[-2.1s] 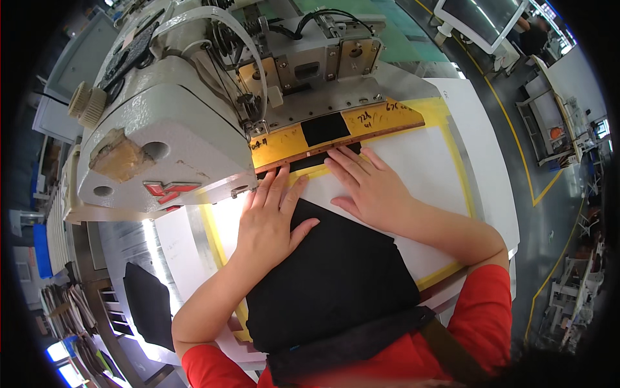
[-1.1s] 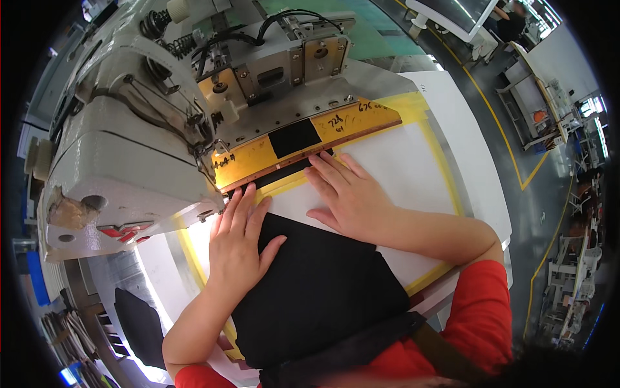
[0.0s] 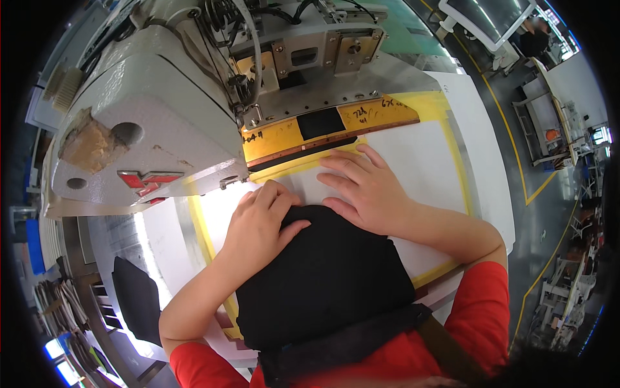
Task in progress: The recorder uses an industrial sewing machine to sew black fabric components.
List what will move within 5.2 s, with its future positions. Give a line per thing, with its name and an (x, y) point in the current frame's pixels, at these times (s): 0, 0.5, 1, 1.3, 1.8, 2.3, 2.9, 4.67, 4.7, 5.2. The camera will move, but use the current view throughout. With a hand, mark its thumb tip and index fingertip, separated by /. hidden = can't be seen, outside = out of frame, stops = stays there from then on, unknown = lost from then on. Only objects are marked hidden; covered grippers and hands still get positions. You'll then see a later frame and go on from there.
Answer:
large black fabric panel: (325, 272) (321, 277) (339, 262) (321, 203) (315, 200) (316, 198) (318, 193) (309, 197) stops
left hand: (303, 224)/(295, 203) (301, 233)/(302, 217) (296, 242)/(300, 232) (297, 275)/(291, 269) (296, 218)/(280, 181) (297, 215)/(278, 175) (298, 217)/(278, 176) stops
right hand: (331, 201)/(326, 172) (327, 237)/(319, 221) (344, 207)/(337, 201) (302, 171)/(308, 163) (287, 162)/(301, 153) (310, 151)/(329, 141) (339, 153)/(342, 137) (319, 199)/(310, 164) stops

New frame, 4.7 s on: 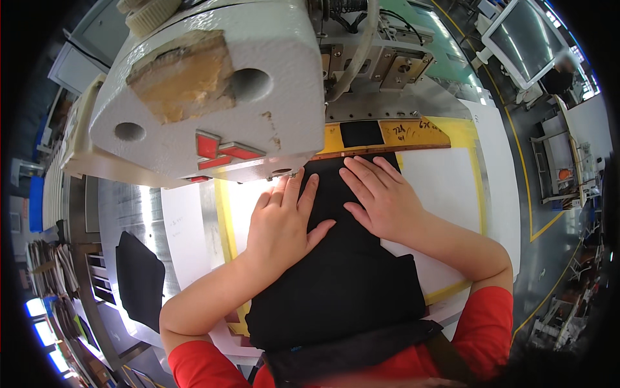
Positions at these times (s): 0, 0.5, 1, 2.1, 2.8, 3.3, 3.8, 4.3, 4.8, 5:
large black fabric panel: (339, 202) (337, 201) (333, 207) (348, 199) (331, 198) (325, 202) (315, 204) (345, 183) (369, 168) (489, 173)
small black fabric piece: hidden hidden hidden hidden (155, 314) (155, 314) (160, 295) (170, 270) (278, 273) (305, 249)
left hand: (326, 222)/(313, 176) (321, 222)/(310, 178) (318, 218)/(306, 177) (356, 215)/(353, 175) (371, 210)/(357, 172) (364, 209)/(352, 173) (131, 281)/(120, 282) (144, 247)/(139, 248) (247, 246)/(236, 235) (267, 217)/(260, 200)
right hand: (348, 206)/(346, 170) (349, 207)/(342, 171) (345, 208)/(340, 173) (385, 205)/(379, 172) (396, 198)/(386, 168) (397, 198)/(385, 171) (357, 254)/(334, 221) (354, 212)/(337, 199) (420, 186)/(416, 164) (530, 177)/(534, 169)

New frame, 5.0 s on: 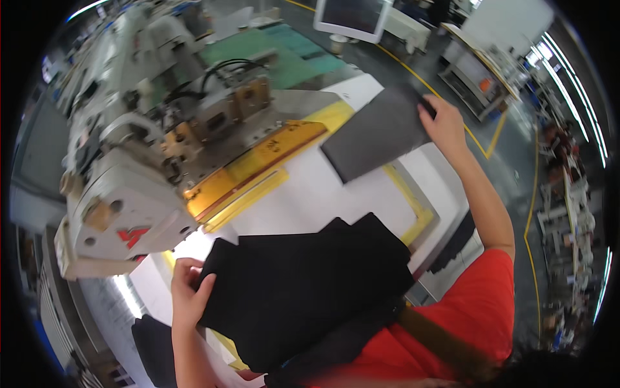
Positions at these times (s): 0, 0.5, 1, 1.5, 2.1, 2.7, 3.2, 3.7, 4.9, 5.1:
large black fabric panel: (378, 133) (470, 208) hidden hidden hidden hidden hidden hidden hidden hidden
small black fabric piece: (242, 286) (227, 292) (225, 297) (189, 292) (231, 206) (235, 176) stops
large black fabric panel: hidden hidden hidden hidden (308, 290) (308, 290) (308, 290) (308, 290) (303, 281) (276, 256)
left hand: (209, 276)/(197, 265) (189, 281)/(186, 268) (203, 292)/(198, 272) (162, 275)/(151, 268) (258, 262)/(236, 228) (254, 248)/(224, 213) (250, 252)/(224, 220) (252, 254)/(228, 225) (243, 272)/(228, 267) (233, 265)/(221, 262)
right hand: (419, 109)/(420, 99) (463, 204)/(461, 199) (350, 174)/(343, 170) (226, 271)/(213, 270) (266, 232)/(248, 195) (263, 227)/(249, 188) (269, 235)/(256, 196) (272, 229)/(260, 193) (269, 245)/(270, 237) (243, 233)/(252, 225)

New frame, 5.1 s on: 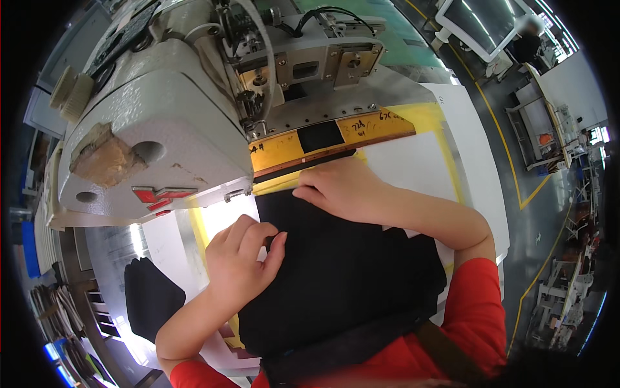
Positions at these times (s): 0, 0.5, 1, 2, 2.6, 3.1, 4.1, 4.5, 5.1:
large black fabric panel: (320, 233) (320, 211) (319, 209) (312, 208) (317, 205) (311, 207) (311, 206) (302, 207) (298, 211)
left hand: (280, 233)/(271, 228) (296, 228)/(281, 193) (297, 225)/(282, 186) (296, 225)/(280, 185) (293, 227)/(280, 186) (299, 225)/(281, 185) (295, 228)/(279, 187) (287, 230)/(277, 188) (287, 224)/(270, 191)
right hand: (301, 200)/(312, 194) (289, 172)/(307, 167) (302, 165)/(325, 156) (302, 202)/(286, 177) (343, 196)/(338, 166) (328, 205)/(318, 172) (327, 205)/(315, 173) (323, 207)/(313, 174) (324, 210)/(315, 177)

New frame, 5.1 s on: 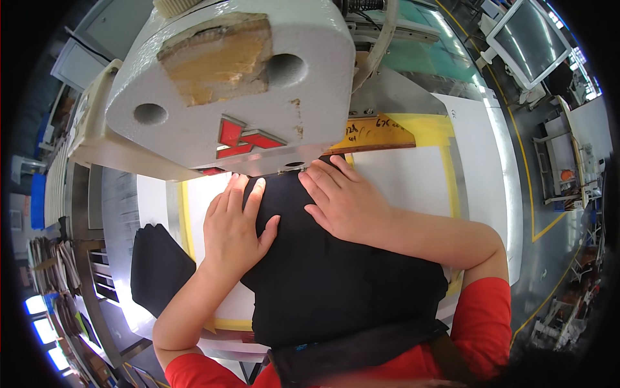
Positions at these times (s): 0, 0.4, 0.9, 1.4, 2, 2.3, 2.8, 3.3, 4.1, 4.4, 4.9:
large black fabric panel: (289, 206) (294, 204) (294, 203) (286, 199) (275, 201) (275, 196) (313, 184) (385, 175) (525, 243) (475, 294) hidden
small black fabric piece: hidden hidden hidden (150, 281) (150, 281) (150, 281) (155, 277) (157, 283) (205, 215) (208, 210) (222, 234)
stack of small black fabric pieces: (160, 266) (160, 266) (160, 266) (160, 266) (160, 266) (160, 266) (163, 269) (129, 272) stops
left hand: (272, 216)/(259, 182) (269, 215)/(255, 182) (307, 216)/(295, 178) (319, 211)/(301, 174) (312, 209)/(296, 175) (192, 219)/(173, 204) (148, 258)/(134, 262) (126, 273)/(122, 259) (187, 183)/(195, 172) (182, 182)/(183, 166) (201, 200)/(220, 190)
right hand: (309, 208)/(304, 174) (323, 208)/(317, 173) (335, 208)/(327, 175) (349, 200)/(335, 169) (343, 203)/(325, 178) (341, 227)/(321, 199) (340, 201)/(314, 191) (399, 198)/(381, 178) (531, 266)/(537, 259) (466, 291)/(465, 287) (357, 204)/(337, 190)

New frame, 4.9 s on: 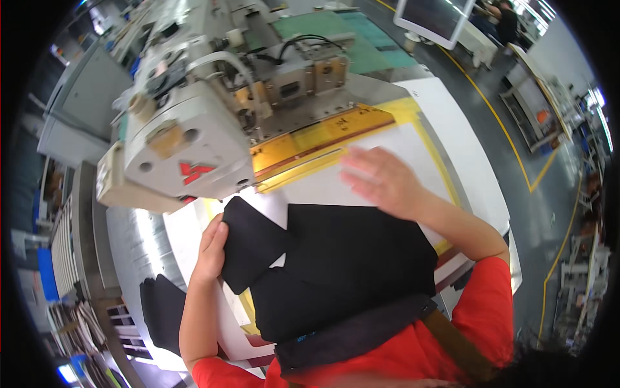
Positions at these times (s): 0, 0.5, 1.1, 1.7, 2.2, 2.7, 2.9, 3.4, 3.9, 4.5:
small black fabric piece: (252, 242) (226, 232) (303, 159) (310, 140) stops
left hand: (224, 220)/(238, 210) (197, 224)/(187, 214) (305, 223)/(297, 185) (304, 215)/(291, 176) (301, 214)/(289, 178) (306, 223)/(292, 188) (307, 223)/(291, 187) (302, 223)/(283, 187) (302, 222)/(284, 187) (309, 227)/(298, 196)
right hand: (359, 186)/(341, 176) (271, 218)/(253, 215) (327, 197)/(318, 160) (326, 198)/(322, 162) (325, 200)/(323, 163) (334, 195)/(328, 160) (334, 193)/(330, 159) (325, 201)/(325, 163) (329, 199)/(329, 164) (372, 216)/(366, 202)

